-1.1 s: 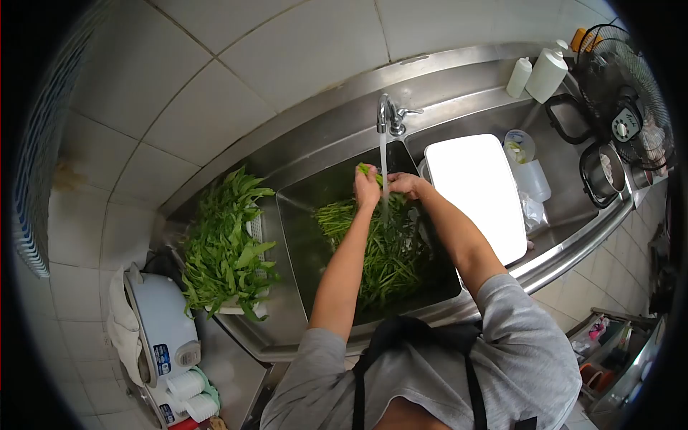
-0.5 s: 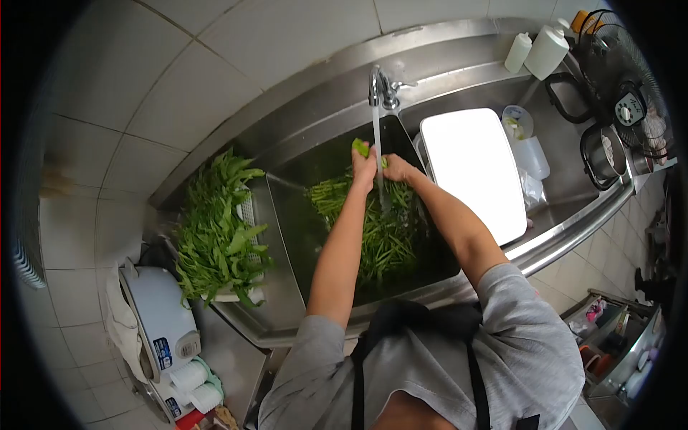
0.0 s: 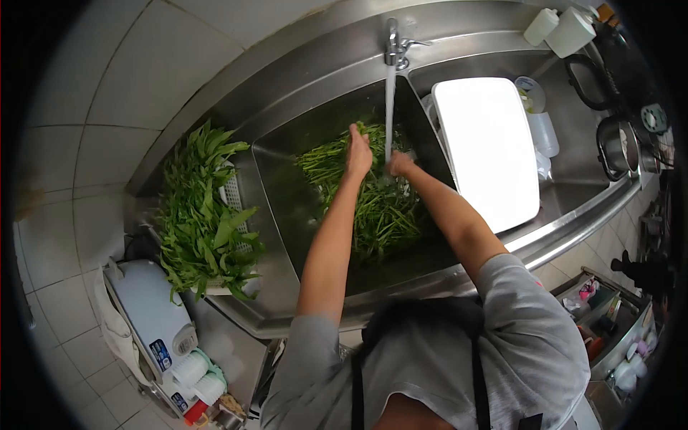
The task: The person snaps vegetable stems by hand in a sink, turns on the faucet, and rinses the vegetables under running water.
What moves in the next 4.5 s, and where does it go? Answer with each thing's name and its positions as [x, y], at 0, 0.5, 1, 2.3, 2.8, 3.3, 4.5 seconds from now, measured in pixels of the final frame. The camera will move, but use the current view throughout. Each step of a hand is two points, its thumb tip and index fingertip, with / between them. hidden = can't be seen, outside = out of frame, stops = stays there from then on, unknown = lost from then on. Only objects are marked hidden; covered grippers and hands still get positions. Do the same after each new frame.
handful of green vegetable stems: [360, 135] [311, 186] [323, 190] [381, 142] [379, 131] [377, 130] [346, 177]
left hand: [367, 137]/[355, 125] [315, 183]/[303, 183] [332, 189]/[328, 190] [393, 138]/[386, 134] [348, 130]/[351, 128] [361, 135]/[367, 129] [332, 154]/[337, 153]
right hand: [385, 172]/[391, 161] [375, 192]/[371, 179] [374, 182]/[373, 178] [388, 149]/[387, 154] [397, 120]/[404, 127] [381, 132]/[378, 124] [356, 191]/[336, 160]

